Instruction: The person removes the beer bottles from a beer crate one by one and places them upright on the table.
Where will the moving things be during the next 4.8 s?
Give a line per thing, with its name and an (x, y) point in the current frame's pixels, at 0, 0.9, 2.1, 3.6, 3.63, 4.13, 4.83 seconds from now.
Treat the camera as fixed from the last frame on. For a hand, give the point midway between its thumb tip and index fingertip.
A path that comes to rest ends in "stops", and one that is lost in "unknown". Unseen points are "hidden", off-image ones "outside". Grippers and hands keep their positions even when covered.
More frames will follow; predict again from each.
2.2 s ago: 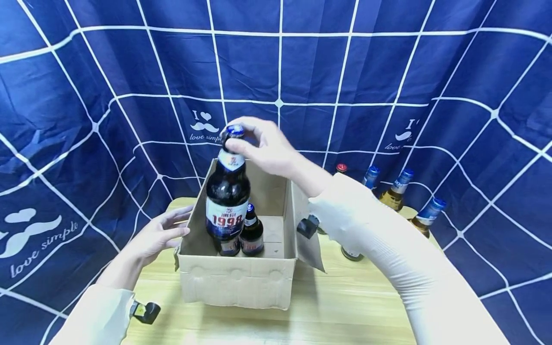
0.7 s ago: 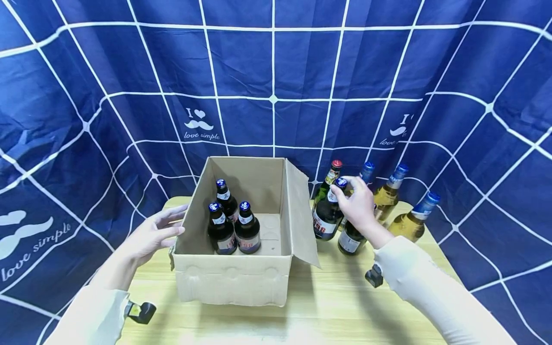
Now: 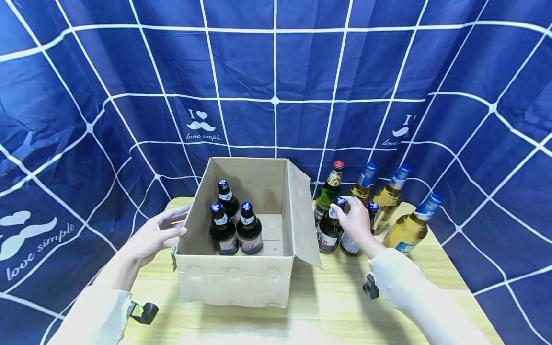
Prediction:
dark brown 1998 beer bottle with blue cap: (249, 231) (249, 231) (249, 231) (243, 214) (244, 212) (275, 173) (352, 204)
right hand: (345, 203) (325, 163) (252, 212) (246, 179) (248, 176) (296, 121) (382, 161)

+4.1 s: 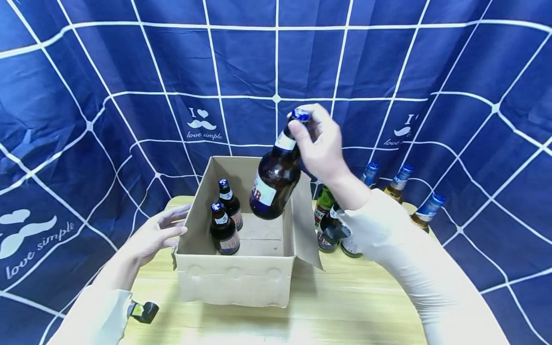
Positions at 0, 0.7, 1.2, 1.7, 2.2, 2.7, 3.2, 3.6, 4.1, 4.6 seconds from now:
dark brown 1998 beer bottle with blue cap: (277, 172) (354, 205) (393, 249) (415, 271) (415, 270) (419, 265) stops
right hand: (298, 120) (385, 161) (424, 223) (448, 252) (450, 250) (442, 211) (340, 153) (266, 145) (219, 173) (221, 204)

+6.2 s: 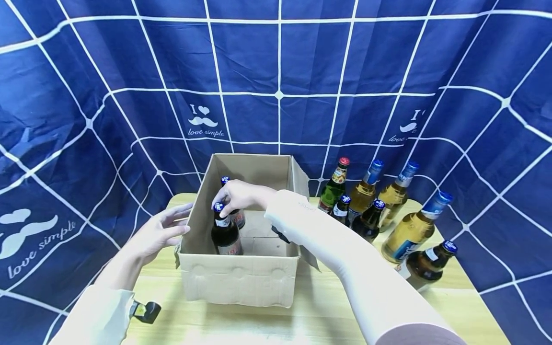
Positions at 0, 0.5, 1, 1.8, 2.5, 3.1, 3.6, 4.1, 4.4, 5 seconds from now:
dark brown 1998 beer bottle with blue cap: (225, 232) (225, 215) (236, 174) (361, 184) (384, 254) (383, 264) stops
right hand: (224, 212) (222, 184) (243, 123) (383, 127) (402, 220) (402, 238) (403, 239) (405, 229) (393, 206) (297, 153)

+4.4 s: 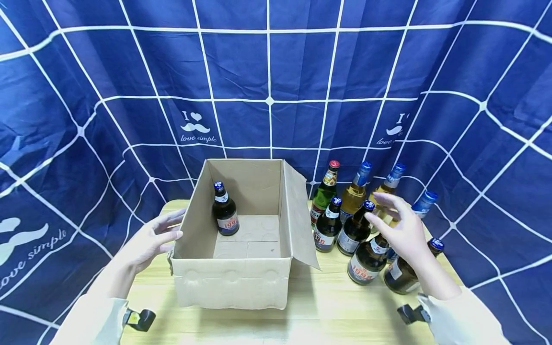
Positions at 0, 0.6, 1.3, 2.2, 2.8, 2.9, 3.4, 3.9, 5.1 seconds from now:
dark brown 1998 beer bottle with blue cap: (225, 211) (225, 211) (225, 211) (225, 211) (224, 213) (224, 213) (224, 213) (222, 229) (264, 186)
right hand: (380, 205) (287, 155) (225, 151) (224, 190) (226, 196) (227, 197) (223, 203) (222, 207) (248, 141)

